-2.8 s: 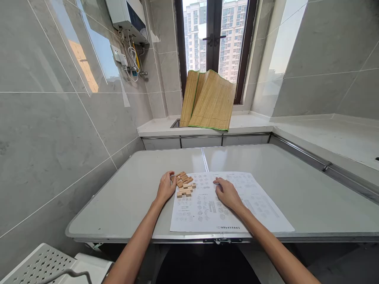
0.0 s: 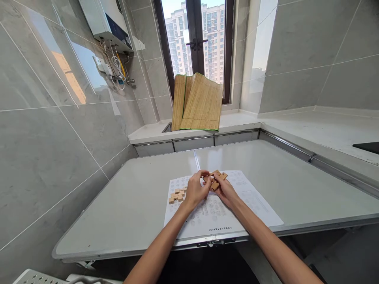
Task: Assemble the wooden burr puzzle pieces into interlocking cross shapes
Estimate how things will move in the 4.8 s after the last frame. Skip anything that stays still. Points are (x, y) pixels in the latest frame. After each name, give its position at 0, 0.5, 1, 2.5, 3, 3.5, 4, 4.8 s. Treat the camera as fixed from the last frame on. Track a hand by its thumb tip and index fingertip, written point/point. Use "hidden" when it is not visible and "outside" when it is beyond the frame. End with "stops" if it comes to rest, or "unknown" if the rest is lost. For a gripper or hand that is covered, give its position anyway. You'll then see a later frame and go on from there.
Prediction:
dark wooden slotted puzzle piece: (216, 175) (210, 177) (211, 178) (209, 179) (207, 179) (204, 180) (203, 181) (195, 177)
dark wooden notched puzzle piece: hidden (204, 186) (194, 184) (204, 187) (203, 186) (202, 187) (200, 187) (196, 179)
dark wooden notched puzzle piece: (219, 181) (219, 181) (220, 179) (206, 201) (206, 201) (206, 201) (206, 201) (201, 193)
left hand: (210, 178)/(211, 174) (209, 187)/(204, 192) (193, 174)/(201, 178) (205, 185)/(205, 188) (205, 185)/(205, 191) (204, 184)/(204, 189) (204, 185)/(202, 190) (195, 178)/(199, 180)
right hand: (213, 173)/(211, 175) (213, 173)/(211, 176) (212, 173)/(212, 181) (213, 174)/(203, 180) unknown

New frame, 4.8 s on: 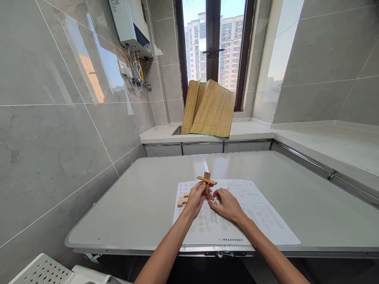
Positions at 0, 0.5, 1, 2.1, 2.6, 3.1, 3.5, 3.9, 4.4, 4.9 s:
dark wooden notched puzzle piece: (207, 183) (207, 182) (205, 182) (211, 179) (212, 179) (211, 177) (211, 179) (212, 178) (214, 179) (214, 180)
dark wooden notched puzzle piece: (211, 198) (212, 197) (216, 186) (216, 175) (216, 174) (216, 172) (214, 175) (215, 175) (217, 177) (217, 178)
left hand: (207, 182)/(210, 184) (208, 182)/(211, 183) (204, 180)/(208, 184) (211, 176)/(214, 180) (212, 176)/(215, 181) (210, 174)/(213, 179) (210, 174)/(213, 183) (215, 178)/(215, 184) stops
right hand: (211, 200)/(215, 200) (210, 199)/(214, 201) (215, 186)/(217, 188) (219, 175)/(216, 178) (220, 173)/(219, 175) (220, 171)/(217, 174) (218, 174)/(215, 178) (217, 175)/(216, 179) (217, 177)/(215, 184) (218, 179)/(216, 187)

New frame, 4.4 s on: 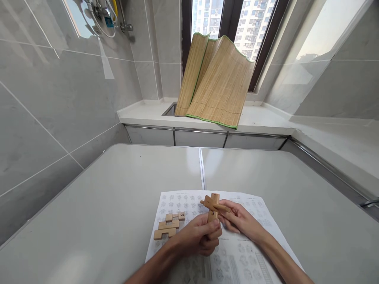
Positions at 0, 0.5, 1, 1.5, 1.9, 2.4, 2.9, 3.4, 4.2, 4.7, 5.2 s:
dark wooden slotted puzzle piece: (210, 204) (210, 207) (212, 209) (227, 191) (244, 188) stops
dark wooden notched puzzle piece: (214, 207) (215, 210) (218, 210) (228, 191) (244, 186) (246, 188) stops
dark wooden notched puzzle piece: (220, 207) (221, 210) (222, 212) (231, 194) (244, 189) stops
light wooden notched piece with mark: (175, 217) (175, 217) (175, 217) (175, 217) (175, 217) (175, 217) (175, 216) (194, 204) (203, 212) (201, 211) (203, 208)
light wooden notched puzzle piece: (169, 224) (169, 224) (169, 224) (169, 224) (169, 224) (169, 224) (169, 226) (194, 216) (208, 227) stops
light wooden notched puzzle piece: (165, 233) (165, 233) (165, 233) (165, 233) (165, 233) (165, 233) (165, 232) (192, 220) (213, 229) (221, 209) (226, 204)
left hand: (221, 221)/(209, 230) (221, 225)/(208, 235) (220, 225)/(214, 238) (216, 211)/(217, 227) (219, 215)/(217, 226) (233, 251)/(224, 250) (173, 247)/(173, 215) (197, 227)/(193, 204) (198, 236)/(209, 202) (202, 226)/(203, 198) (209, 224)/(206, 200)
right hand: (220, 208)/(215, 213) (221, 212)/(216, 219) (221, 218)/(219, 226) (234, 197)/(236, 207) (244, 191)/(248, 195) (227, 202)/(229, 207) (227, 206)/(227, 209) (228, 207)/(228, 210) (214, 252)/(213, 213) (218, 221)/(218, 200) (229, 198)/(223, 213)

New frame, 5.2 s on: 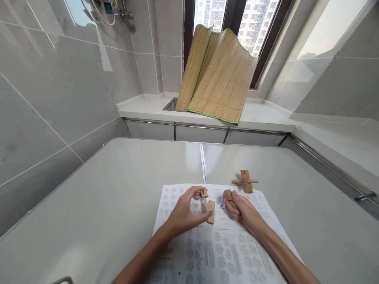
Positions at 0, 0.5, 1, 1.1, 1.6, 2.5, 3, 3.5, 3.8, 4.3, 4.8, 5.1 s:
light wooden notched piece with mark: (205, 200) (212, 206) (210, 203) (211, 203) (215, 201) (210, 201) (215, 201) (215, 205) (218, 208) (205, 193) stops
light wooden notched puzzle piece: (211, 212) (211, 212) (211, 212) (211, 212) (211, 212) (211, 212) (211, 212) (211, 212) (211, 212) (211, 212) (217, 207) (220, 200)
light wooden notched puzzle piece: (227, 196) (223, 200) (219, 206) (218, 209) (215, 207) (219, 194) (214, 202) (214, 204) (215, 204) (203, 189) stops
left hand: (211, 214)/(208, 192) (217, 220)/(213, 195) (216, 218)/(210, 194) (217, 217)/(212, 196) (215, 210)/(215, 203) (215, 203)/(210, 186) (220, 212)/(221, 201) (221, 220)/(217, 194) (223, 227)/(217, 198) (212, 203)/(204, 189) stops
right hand: (232, 189)/(225, 204) (226, 196)/(222, 201) (222, 205)/(217, 207) (220, 212)/(215, 212) (217, 207)/(214, 208) (224, 201)/(215, 198) (221, 203)/(220, 201) (221, 202)/(214, 200) (222, 199)/(215, 199) (221, 199)/(219, 196) (217, 217)/(213, 196) (222, 210)/(218, 191)

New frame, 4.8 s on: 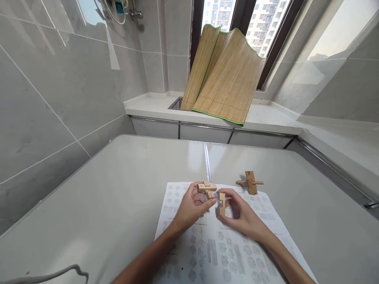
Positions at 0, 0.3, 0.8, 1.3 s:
light wooden notched piece with mark: (208, 191) (209, 192) (215, 197) (222, 204)
light wooden notched puzzle piece: (207, 187) (208, 188) (214, 194) (221, 204)
left hand: (215, 200)/(206, 186) (216, 201)/(207, 185) (222, 213)/(212, 188) (220, 217)/(220, 197)
right hand: (221, 215)/(217, 195) (226, 208)/(222, 190) (232, 203)/(218, 194) (229, 210)/(214, 200)

